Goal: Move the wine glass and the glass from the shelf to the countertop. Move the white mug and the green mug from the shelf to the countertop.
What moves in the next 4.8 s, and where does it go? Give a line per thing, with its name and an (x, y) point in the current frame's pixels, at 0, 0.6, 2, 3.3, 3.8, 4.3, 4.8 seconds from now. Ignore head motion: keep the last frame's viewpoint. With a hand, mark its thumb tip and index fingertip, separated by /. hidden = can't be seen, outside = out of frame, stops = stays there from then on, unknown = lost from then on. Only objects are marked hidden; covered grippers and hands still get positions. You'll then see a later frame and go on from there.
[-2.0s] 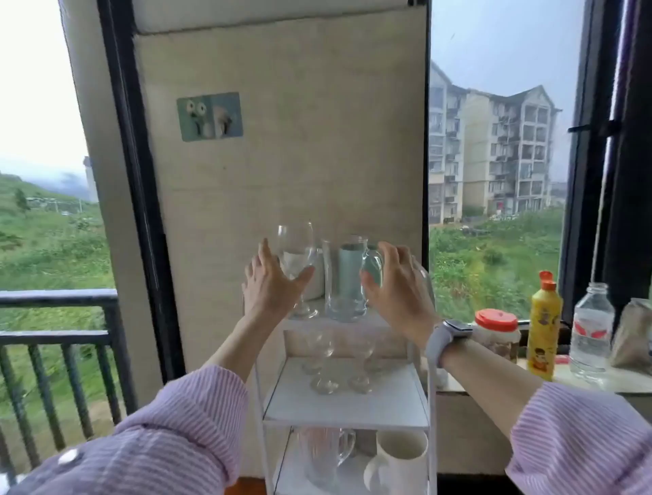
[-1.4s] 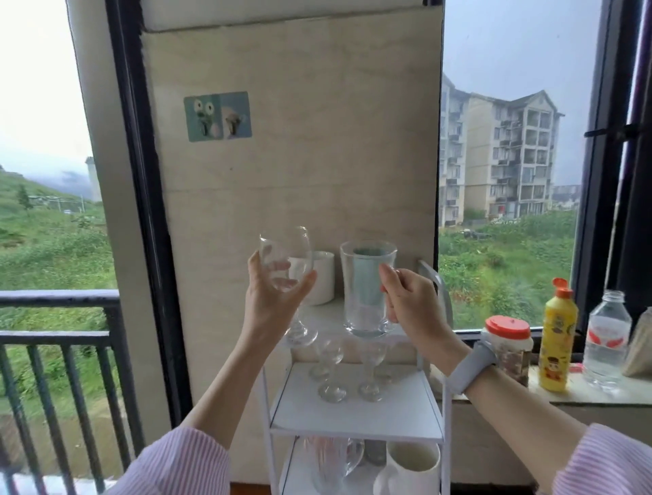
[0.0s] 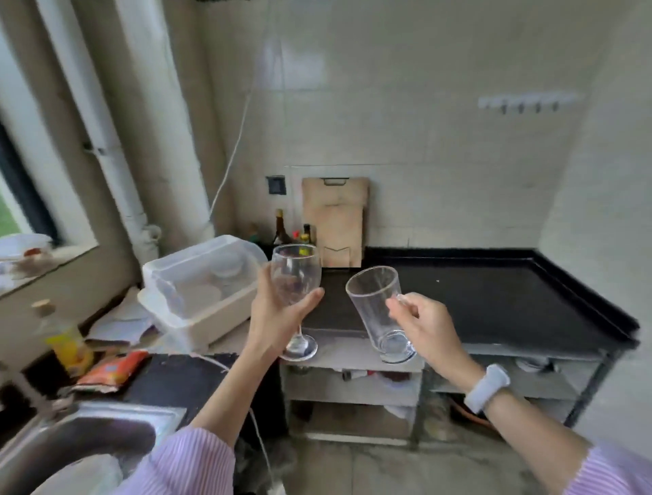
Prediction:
large wine glass: (296, 290) (396, 235) (411, 246) hidden hidden hidden hidden
clear flared glass mug: (381, 314) (448, 254) (432, 248) hidden hidden hidden hidden
left hand: (321, 291)/(288, 263) (409, 232)/(392, 220) (420, 247)/(404, 239) (221, 356)/(198, 376) unknown
right hand: (388, 299)/(388, 315) (454, 244)/(455, 253) (434, 249)/(432, 254) (247, 321)/(224, 323) unknown

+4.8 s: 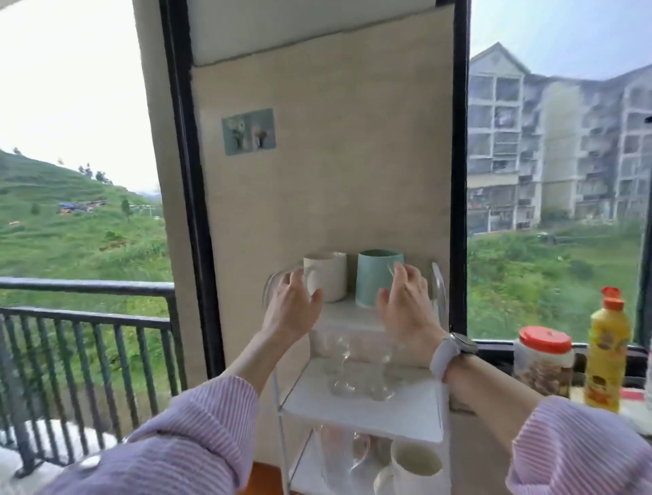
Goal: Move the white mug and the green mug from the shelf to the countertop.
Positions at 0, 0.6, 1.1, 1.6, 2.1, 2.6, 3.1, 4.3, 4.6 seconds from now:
white mug: (325, 276) (324, 274) (318, 261) (495, 337) hidden hidden hidden hidden hidden
green mug: (378, 278) (377, 278) (375, 268) outside hidden hidden hidden hidden hidden
left hand: (318, 288)/(302, 269) (323, 265)/(323, 278) (309, 259)/(301, 283) (488, 352)/(461, 395) unknown
right hand: (383, 289)/(397, 266) (386, 267)/(384, 276) (379, 261)/(385, 280) outside unknown

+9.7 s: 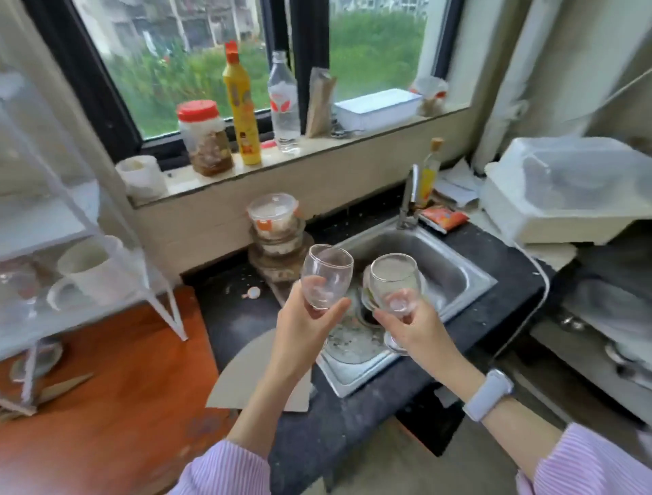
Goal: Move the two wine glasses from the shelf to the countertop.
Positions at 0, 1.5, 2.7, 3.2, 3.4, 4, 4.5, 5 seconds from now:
small wine glass: (325, 287) outside outside stops
small wine glass: (395, 294) outside outside stops
left hand: (347, 299)/(330, 282) outside outside outside outside outside outside outside/(561, 486)
right hand: (372, 312)/(381, 304) outside outside outside outside outside outside (640, 403)/(586, 394)

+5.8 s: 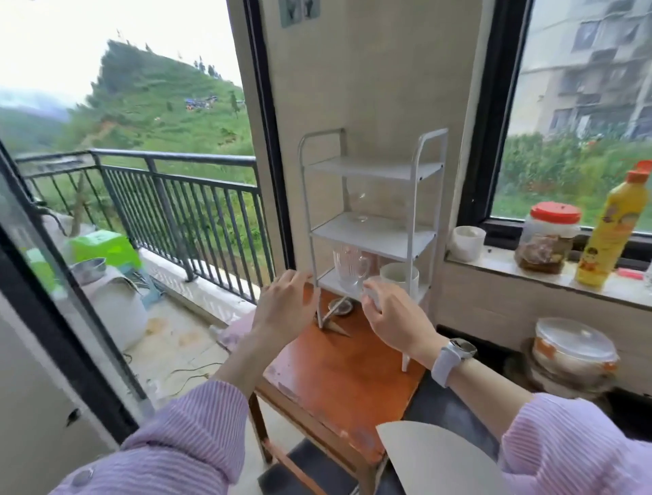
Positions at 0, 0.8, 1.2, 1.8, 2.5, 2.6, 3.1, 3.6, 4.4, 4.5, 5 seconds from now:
small wine glass: (359, 200) (359, 200) (360, 196) (341, 223) hidden hidden hidden hidden hidden hidden hidden
small wine glass: hidden (401, 202) (396, 200) (379, 234) hidden hidden hidden hidden hidden hidden hidden
left hand: (316, 286)/(312, 275) (360, 206)/(346, 193) (365, 203)/(358, 195) (353, 232)/(350, 224) unknown
right hand: (364, 292)/(363, 281) (389, 220)/(402, 213) (387, 208)/(391, 204) (365, 244)/(370, 239) unknown

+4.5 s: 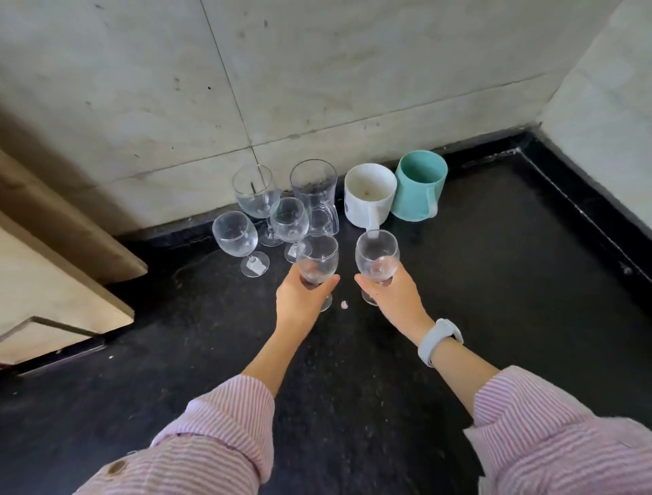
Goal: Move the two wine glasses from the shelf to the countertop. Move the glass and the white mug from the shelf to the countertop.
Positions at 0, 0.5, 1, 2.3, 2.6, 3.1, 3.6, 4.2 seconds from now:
small wine glass: (318, 265) (320, 246) (324, 242) hidden hidden hidden hidden hidden
small wine glass: (377, 261) (369, 240) (365, 233) hidden hidden hidden hidden hidden
left hand: (338, 275)/(321, 268) (335, 256)/(323, 253) (338, 299)/(323, 270) unknown
right hand: (356, 275)/(367, 264) (350, 253)/(360, 239) (360, 294)/(360, 265) unknown

